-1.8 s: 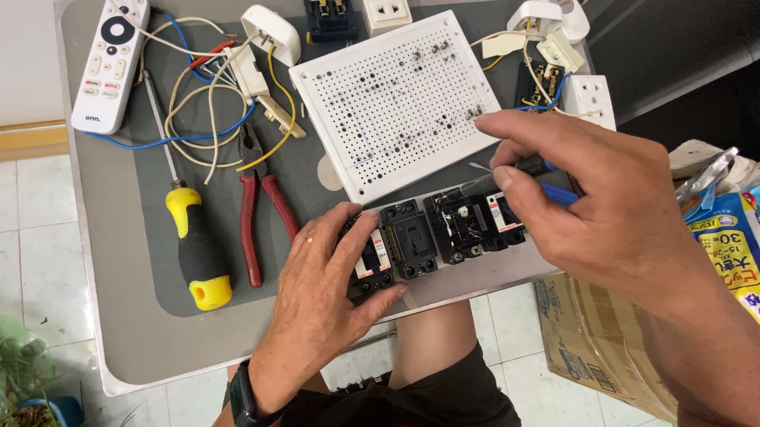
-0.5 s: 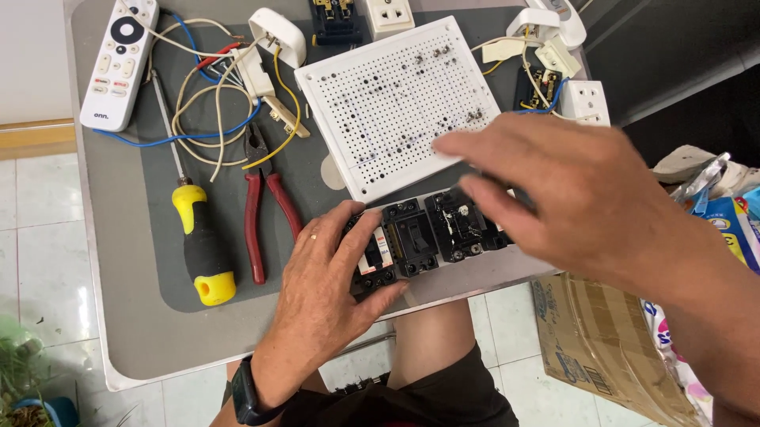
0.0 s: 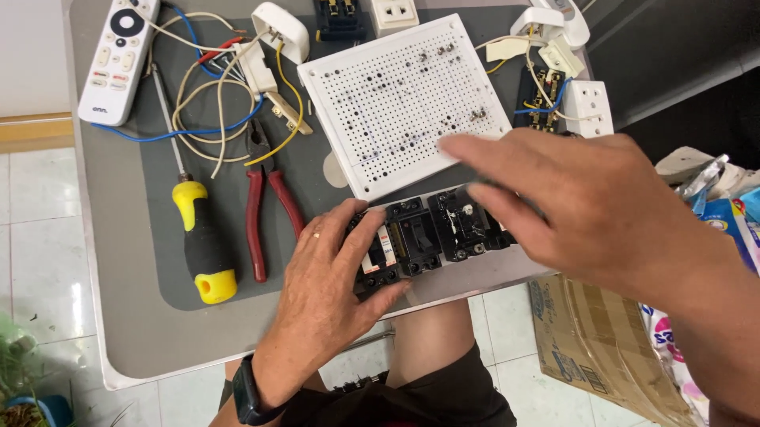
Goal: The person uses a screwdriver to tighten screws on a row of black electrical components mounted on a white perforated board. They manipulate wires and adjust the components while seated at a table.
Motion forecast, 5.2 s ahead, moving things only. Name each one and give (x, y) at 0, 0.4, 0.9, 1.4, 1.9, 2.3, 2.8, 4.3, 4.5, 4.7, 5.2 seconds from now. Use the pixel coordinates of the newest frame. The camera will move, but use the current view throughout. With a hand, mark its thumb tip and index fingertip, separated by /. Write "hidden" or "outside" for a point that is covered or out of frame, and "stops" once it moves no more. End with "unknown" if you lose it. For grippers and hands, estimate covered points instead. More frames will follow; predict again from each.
slim black precision screwdriver: hidden (510, 199) (528, 192) (522, 196) (486, 194) (518, 165) hidden hidden hidden (508, 175) (530, 171)
right hand: (481, 186)/(455, 148) (522, 207)/(512, 189) (544, 190)/(562, 163) (534, 189)/(540, 179) (501, 196)/(508, 181) (478, 164)/(475, 136) (469, 173)/(447, 146) (464, 167)/(456, 147) (481, 183)/(438, 156) (465, 174)/(457, 131) (487, 172)/(479, 119)

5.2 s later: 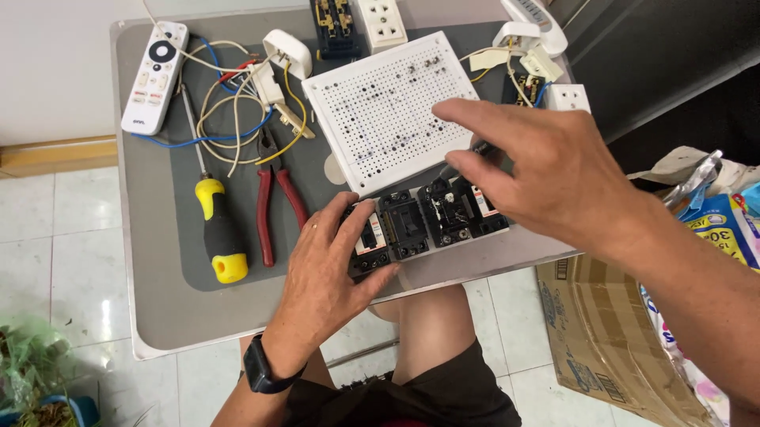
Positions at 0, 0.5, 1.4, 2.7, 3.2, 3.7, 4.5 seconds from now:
slim black precision screwdriver: (489, 152) (494, 160) (498, 164) (495, 165) (461, 174) (477, 160) hidden
right hand: (455, 156)/(443, 110) (482, 151)/(481, 131) (502, 171)/(511, 124) (503, 165)/(498, 132) (494, 185)/(470, 162) (461, 161)/(464, 146) (471, 170)/(446, 147)

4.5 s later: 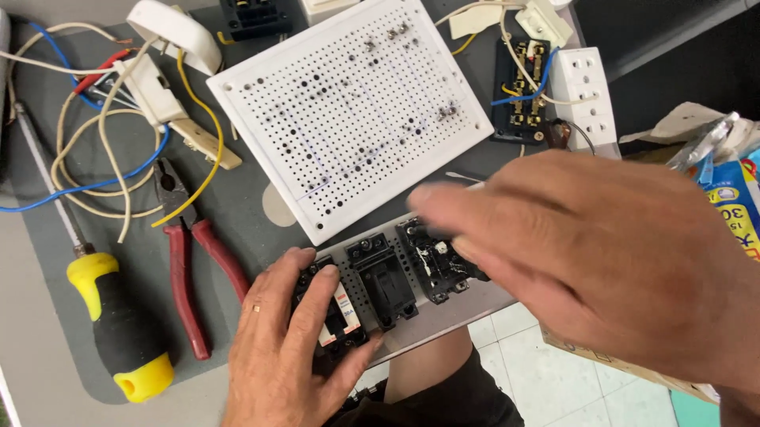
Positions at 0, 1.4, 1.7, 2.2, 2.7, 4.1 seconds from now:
perforated board with row of black circuit breakers: (410, 272) (413, 284) (418, 287) (398, 308) (330, 358) (428, 296)
left hand: (378, 331)/(329, 271) (364, 344)/(343, 302) (364, 341)/(344, 302) (367, 339)/(345, 306) (351, 335)/(324, 303) (384, 345)/(372, 329)
right hand: (473, 236)/(433, 201) (466, 248)/(431, 220) (518, 252)/(441, 244) (591, 271)/(503, 265) (537, 334)/(521, 343) (632, 345)/(658, 362)

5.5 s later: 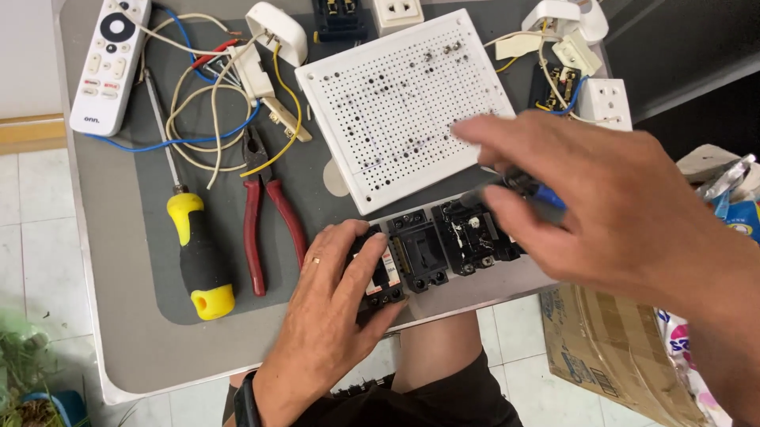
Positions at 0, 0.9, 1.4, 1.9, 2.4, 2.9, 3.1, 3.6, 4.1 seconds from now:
slim black precision screwdriver: (508, 187) (511, 181) (516, 218) (512, 196) hidden hidden hidden hidden (544, 204)
left hand: (399, 297)/(381, 238) (397, 296)/(382, 241) (400, 297)/(385, 240) (402, 302)/(388, 242) (412, 296)/(389, 229) (413, 296)/(393, 232) (415, 299)/(395, 232) (452, 426)/(431, 407) (371, 325)/(377, 338)
right hand: (497, 189)/(469, 141) (469, 199)/(457, 142) (490, 210)/(446, 177) (484, 194)/(453, 166) (492, 198)/(480, 181) (497, 210)/(467, 184) (492, 197)/(477, 170) (488, 187)/(483, 175) (513, 200)/(484, 172)

